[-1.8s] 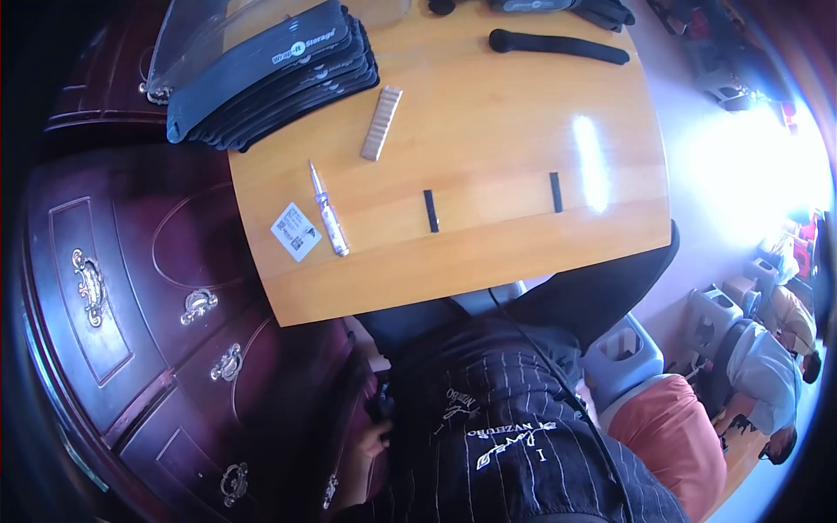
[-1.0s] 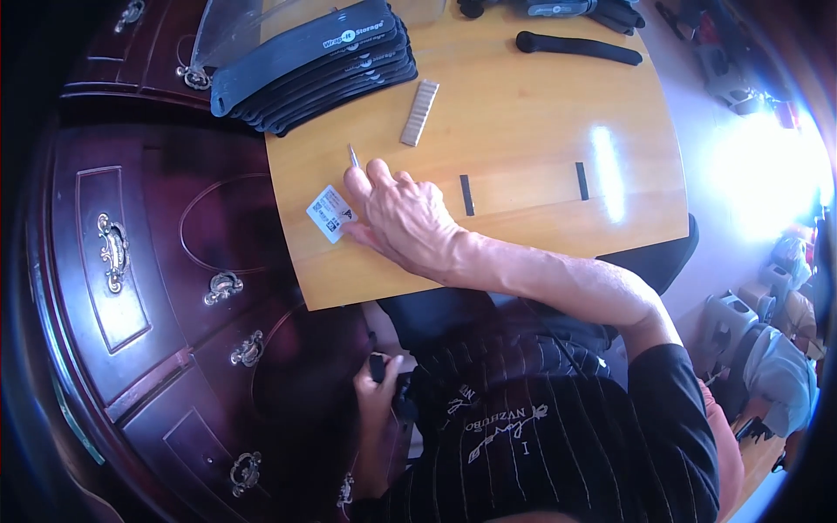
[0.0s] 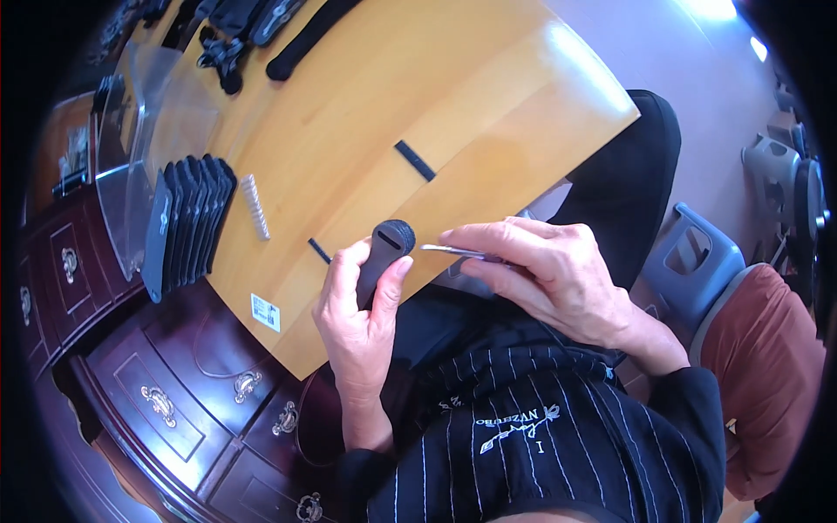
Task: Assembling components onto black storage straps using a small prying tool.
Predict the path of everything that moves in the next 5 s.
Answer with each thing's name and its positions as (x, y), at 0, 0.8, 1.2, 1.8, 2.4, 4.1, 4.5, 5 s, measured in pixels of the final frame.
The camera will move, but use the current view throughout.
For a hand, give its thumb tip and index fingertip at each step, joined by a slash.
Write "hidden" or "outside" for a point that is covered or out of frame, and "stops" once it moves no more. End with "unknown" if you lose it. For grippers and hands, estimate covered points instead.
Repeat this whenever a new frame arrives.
small clear-handled screwdriver: (477, 256) (439, 214) (443, 202) (451, 202) (507, 223) (477, 284) (476, 265) (471, 234)
thin stack of black logo straps: (375, 268) (366, 254) (373, 244) (398, 243) (392, 287) (343, 250) (360, 247) (353, 198)
left hand: (403, 260)/(375, 248) (397, 226)/(379, 216) (406, 212)/(384, 205) (426, 214)/(404, 208) (435, 273)/(416, 251) (436, 314)/(429, 271) (459, 303)/(462, 288) (407, 284)/(416, 268)
right hand: (477, 267)/(464, 230) (456, 245)/(424, 209) (462, 225)/(432, 187) (458, 215)/(448, 180) (479, 243)/(462, 215) (488, 310)/(446, 283) (483, 293)/(446, 263) (481, 265)/(446, 235)

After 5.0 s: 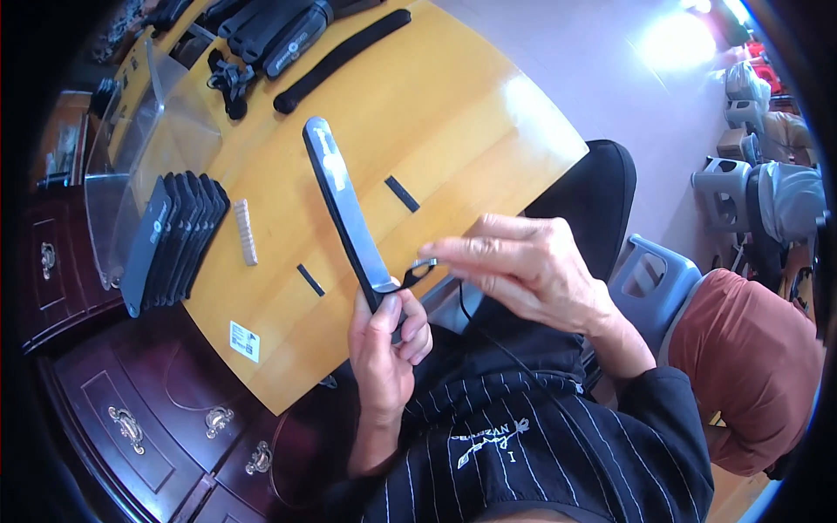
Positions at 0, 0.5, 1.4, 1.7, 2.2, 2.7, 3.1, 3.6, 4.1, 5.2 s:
small clear-handled screwdriver: (447, 264) (422, 278) (380, 90) (373, 100) (360, 39) (370, 142) (437, 295) (442, 288) (430, 290) (431, 297)
thin stack of black logo straps: (351, 222) (385, 217) (360, 237) (353, 243) (337, 234) (300, 263) (304, 291) (335, 316) (323, 313) (321, 312)
single black logo strap: hidden hidden (438, 52) (402, 65) (384, 81) stops
left hand: (397, 301)/(404, 288) (403, 311)/(437, 316) (379, 322)/(403, 330) (370, 315)/(392, 319) (334, 296)/(387, 291) (324, 295)/(354, 263) (371, 299)/(351, 254) (391, 296)/(352, 265) (370, 297)/(342, 266) (372, 305)/(341, 269)
right hand: (466, 275)/(437, 249) (405, 316)/(379, 277) (389, 98)/(401, 86) (368, 118)/(375, 88) (352, 56)/(345, 38) (388, 148)/(384, 128) (444, 315)/(430, 284) (451, 306)/(440, 277) (441, 305)/(424, 278) (455, 311)/(424, 284)

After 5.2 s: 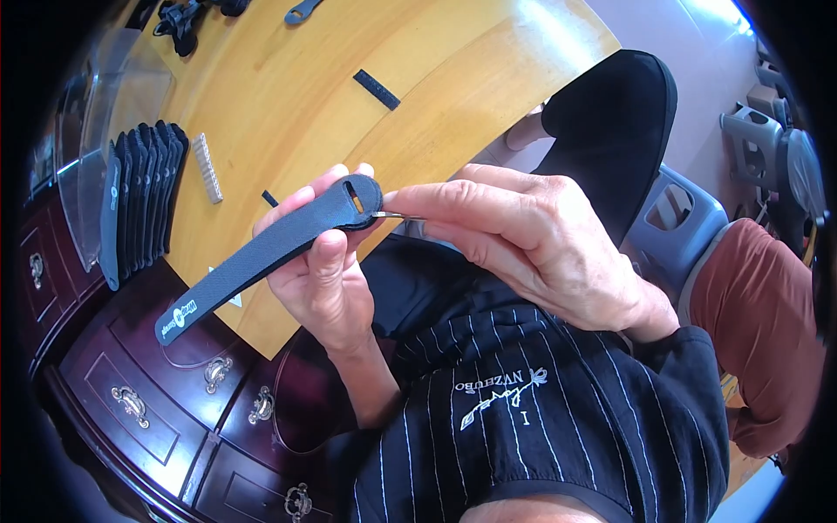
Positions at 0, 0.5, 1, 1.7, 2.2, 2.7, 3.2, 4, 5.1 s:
small clear-handled screwdriver: (412, 217) (409, 218) (413, 210) (397, 206) hidden hidden hidden (411, 194) (410, 256)
thin stack of black logo straps: (271, 250) (268, 268) (290, 295) (272, 264) (274, 270) (283, 260) (290, 271) (281, 260) (287, 260)
left hand: (333, 233)/(296, 190) (351, 229)/(307, 203) (359, 229)/(308, 211) (342, 238)/(318, 205) (338, 240)/(312, 207) (322, 242)/(315, 206) (341, 244)/(330, 214) (357, 229)/(326, 198) (409, 264)/(391, 237)
right hand: (446, 236)/(402, 198) (441, 236)/(408, 200) (426, 229)/(408, 200) (420, 218)/(376, 178) (437, 229)/(378, 181) (408, 243)/(359, 190) (425, 253)/(371, 197) (420, 226)/(371, 169) (440, 270)/(407, 234)

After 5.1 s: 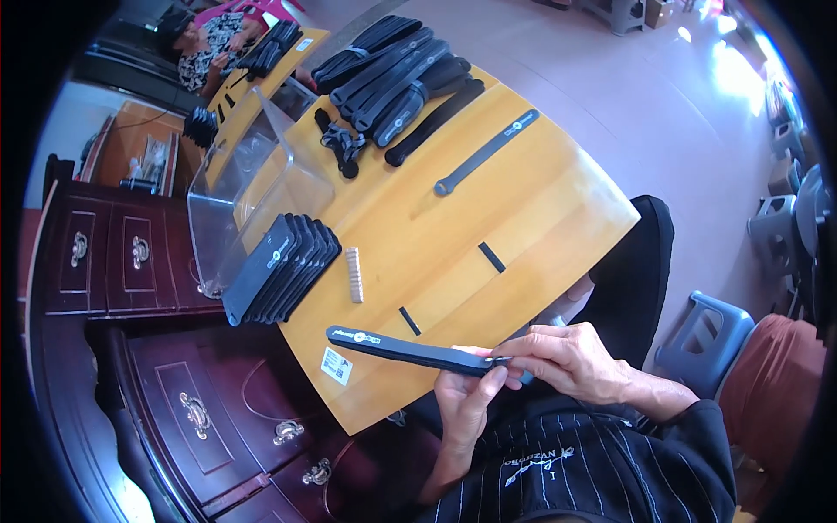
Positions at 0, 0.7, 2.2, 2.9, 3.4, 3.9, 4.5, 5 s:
small clear-handled screwdriver: (504, 360) (461, 308) (640, 75) (483, 180) (468, 177) (475, 288) (448, 337) (447, 334)
thin stack of black logo straps: (416, 353) (430, 313) (432, 298) (449, 128) (356, 213) (324, 344) (353, 357) (352, 363)
single black logo strap: hidden (471, 331) (637, 53) (525, 151) (498, 154) stops
left hand: (498, 369)/(489, 351) (497, 373)/(508, 359) (457, 357)/(469, 375) (456, 163)/(451, 153) (398, 246)/(412, 239) (358, 357)/(360, 316) (389, 344)/(373, 313) (393, 342)/(374, 318)
right hand: (520, 369)/(504, 346) (490, 327)/(474, 297) (633, 43)/(638, 51) (487, 188)/(499, 175) (473, 195)/(472, 167) (492, 297)/(487, 286) (468, 348)/(447, 321) (460, 344)/(441, 321)

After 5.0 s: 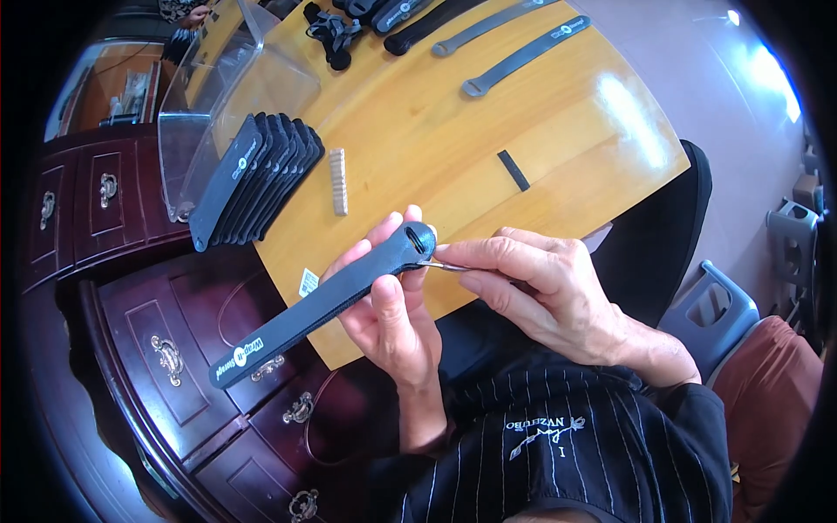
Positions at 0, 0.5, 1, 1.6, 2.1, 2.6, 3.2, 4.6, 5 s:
small clear-handled screwdriver: (455, 268) (446, 274) (445, 264) (484, 244) (495, 249) (506, 270) (528, 269) (535, 277) (546, 245)
thin stack of black logo straps: (324, 303) (369, 352) (396, 356) (367, 321) (372, 273) (401, 251) (411, 256) (430, 182) (475, 141)
left hand: (381, 275)/(357, 241) (392, 308)/(358, 285) (416, 295)/(376, 284) (413, 285)/(385, 249) (430, 267)/(425, 230) (449, 267)/(471, 228) (523, 289)/(513, 262) (464, 261)/(520, 251) (527, 257)/(535, 247)
right hand: (472, 283)/(448, 249) (461, 292)/(435, 255) (459, 279)/(431, 240) (483, 252)/(469, 212) (514, 264)/(490, 232) (538, 287)/(510, 256) (554, 286)/(532, 247) (510, 295)/(496, 249) (527, 264)/(511, 233)

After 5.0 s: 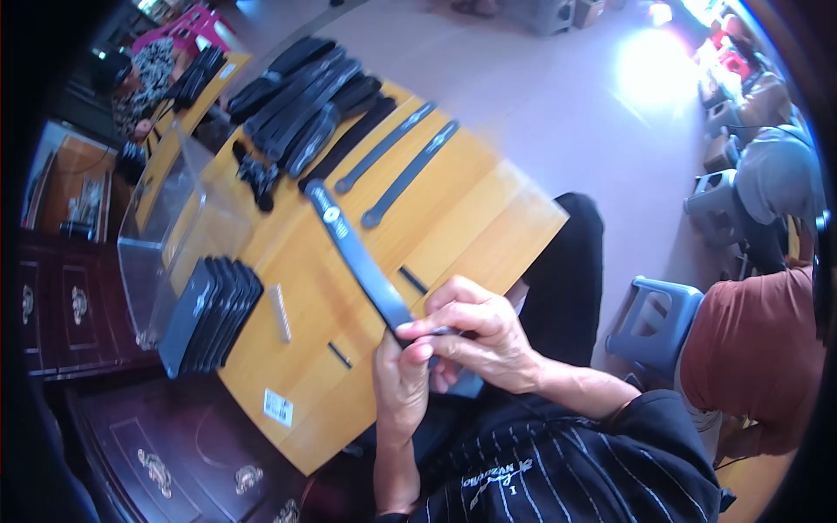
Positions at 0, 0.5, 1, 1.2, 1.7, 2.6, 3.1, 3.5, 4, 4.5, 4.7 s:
small clear-handled screwdriver: (438, 335) (453, 243) (461, 186) (419, 217) (403, 226) (416, 265) (385, 375) (381, 376) (381, 374) (378, 365) (378, 354)
thin stack of black logo straps: (369, 272) (387, 349) (365, 322) (362, 326) (365, 328) (293, 388) (305, 414) (312, 424) (351, 444) (368, 439) (372, 427)
single black logo strap: hidden (549, 61) (514, 139) (491, 187) (464, 187) (444, 199) stops
left hand: (417, 349)/(438, 337) (405, 422)/(422, 438) (397, 385)/(421, 372) (368, 379)/(409, 364) (368, 377)/(407, 366) (334, 396)/(329, 353) (347, 390)/(307, 376) (347, 389)/(308, 384) (360, 391)/(325, 403) (373, 380)/(346, 396) (373, 369)/(351, 386)
right hand: (426, 352)/(409, 333) (585, 55)/(584, 64) (473, 187)/(477, 175) (427, 217)/(432, 207) (400, 237)/(406, 220) (440, 275)/(424, 263) (408, 385)/(383, 363) (404, 385)/(381, 363) (398, 385)/(379, 364) (394, 379)/(378, 362) (391, 368)/(378, 356)

